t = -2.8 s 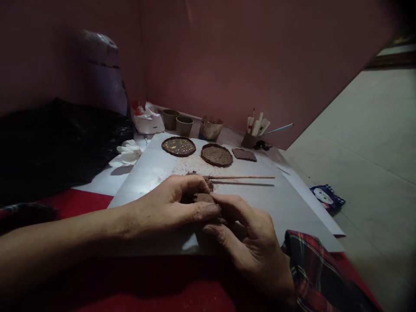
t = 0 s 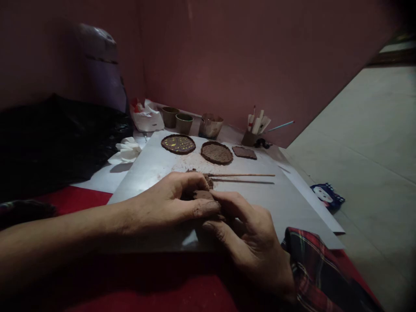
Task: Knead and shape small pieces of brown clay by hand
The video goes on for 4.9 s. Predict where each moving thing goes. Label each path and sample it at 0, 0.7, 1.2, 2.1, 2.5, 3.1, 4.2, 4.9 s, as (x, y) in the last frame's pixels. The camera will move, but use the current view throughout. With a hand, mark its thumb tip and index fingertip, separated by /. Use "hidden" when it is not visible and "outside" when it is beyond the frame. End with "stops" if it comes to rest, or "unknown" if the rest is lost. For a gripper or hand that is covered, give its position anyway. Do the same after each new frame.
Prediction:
left hand: (218, 205)/(213, 209) (218, 205)/(212, 209) (218, 205)/(211, 210) (218, 204)/(212, 209) (219, 204)/(213, 209) (219, 204)/(214, 207) (217, 188)/(212, 203) (217, 199)/(223, 195)
right hand: (209, 225)/(203, 197) (209, 224)/(203, 197) (209, 223)/(202, 198) (208, 223)/(202, 198) (209, 223)/(202, 197) (209, 223)/(203, 197) (212, 214)/(206, 190) (213, 208)/(209, 188)

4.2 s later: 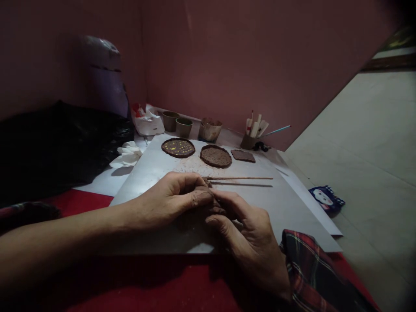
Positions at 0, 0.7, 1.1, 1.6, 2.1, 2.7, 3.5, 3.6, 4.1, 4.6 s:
lump of brown clay: (211, 204) (209, 201) (208, 203) (208, 199) (208, 201) (209, 200) (207, 183) (206, 187) stops
left hand: (215, 191)/(210, 205) (216, 201)/(222, 198) (212, 197)/(207, 207) (216, 200)/(220, 195) (213, 212)/(219, 196) (203, 194)/(211, 198) (204, 182)/(210, 177) (204, 183)/(208, 184) (203, 183)/(210, 187) (204, 180)/(211, 172)
right hand: (211, 216)/(204, 193) (212, 211)/(208, 191) (212, 211)/(206, 200) (218, 204)/(208, 195) (221, 197)/(210, 186) (209, 210)/(205, 190) (214, 184)/(208, 173) (214, 189)/(208, 178) (214, 196)/(211, 180) (218, 191)/(211, 180)

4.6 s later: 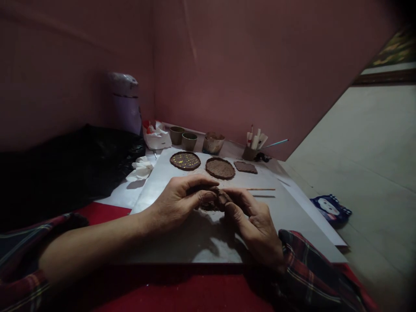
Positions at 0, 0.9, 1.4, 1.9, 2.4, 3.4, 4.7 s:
left hand: (215, 193)/(221, 186) (219, 209)/(232, 192) (209, 206)/(225, 181) (213, 206)/(225, 205) (221, 206)/(227, 187) (219, 198)/(224, 187) (224, 213)/(231, 192)
right hand: (227, 204)/(220, 193) (223, 208)/(221, 192) (222, 214)/(226, 182) (223, 213)/(220, 200) (225, 214)/(226, 196) (225, 209)/(222, 196) (227, 208)/(223, 196)

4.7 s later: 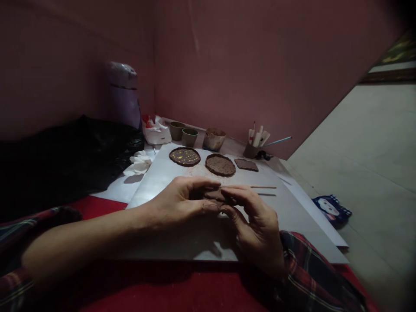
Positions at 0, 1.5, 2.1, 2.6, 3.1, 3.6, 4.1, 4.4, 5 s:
lump of brown clay: (217, 197) (218, 202) (219, 202) (220, 203) (217, 203) (217, 198) (219, 200) (216, 205) (215, 202)
left hand: (223, 209)/(230, 188) (223, 205)/(233, 195) (218, 206)/(228, 197) (224, 204)/(232, 194) (220, 207)/(224, 204) (225, 206)/(226, 186) (224, 199)/(227, 199) (221, 205)/(225, 204) (224, 204)/(227, 204)
right hand: (226, 205)/(222, 192) (222, 212)/(223, 191) (223, 210)/(219, 198) (223, 210)/(221, 193) (222, 215)/(218, 201) (227, 208)/(224, 194) (222, 212)/(222, 190) (223, 214)/(217, 199) (226, 213)/(220, 197)

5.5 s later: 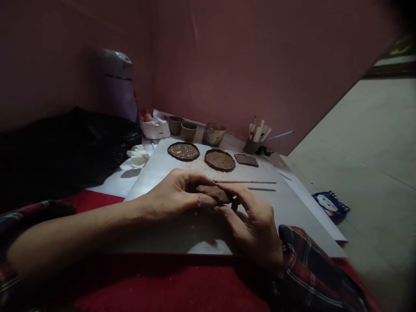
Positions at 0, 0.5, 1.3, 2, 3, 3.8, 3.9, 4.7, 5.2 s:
left hand: (218, 202)/(226, 191) (220, 199)/(225, 194) (220, 197)/(223, 180) (219, 196)/(230, 187) (220, 198)/(226, 187) (218, 194)/(225, 190) stops

